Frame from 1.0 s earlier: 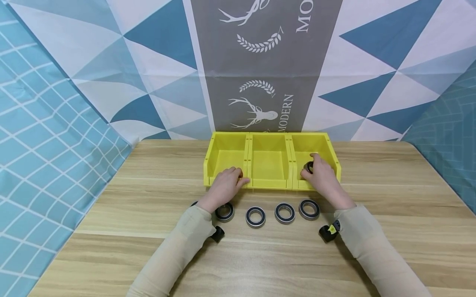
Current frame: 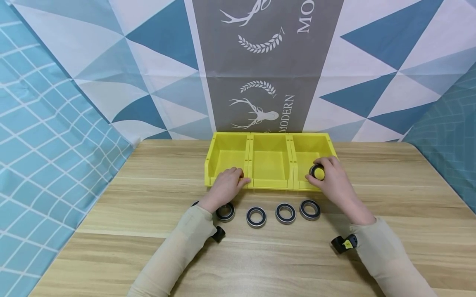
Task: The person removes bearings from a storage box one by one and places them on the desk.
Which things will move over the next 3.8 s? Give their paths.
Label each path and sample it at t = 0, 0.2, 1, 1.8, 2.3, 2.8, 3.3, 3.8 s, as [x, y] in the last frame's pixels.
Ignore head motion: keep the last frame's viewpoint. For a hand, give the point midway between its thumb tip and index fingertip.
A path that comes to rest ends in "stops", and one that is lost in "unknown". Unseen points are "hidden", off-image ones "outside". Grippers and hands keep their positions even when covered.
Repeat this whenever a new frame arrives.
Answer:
black and silver ring bearing: [318, 172] [321, 175] [326, 185] [332, 201] [333, 210] stops
right hand: [309, 171] [312, 175] [318, 186] [323, 205] [323, 215] [323, 217] stops

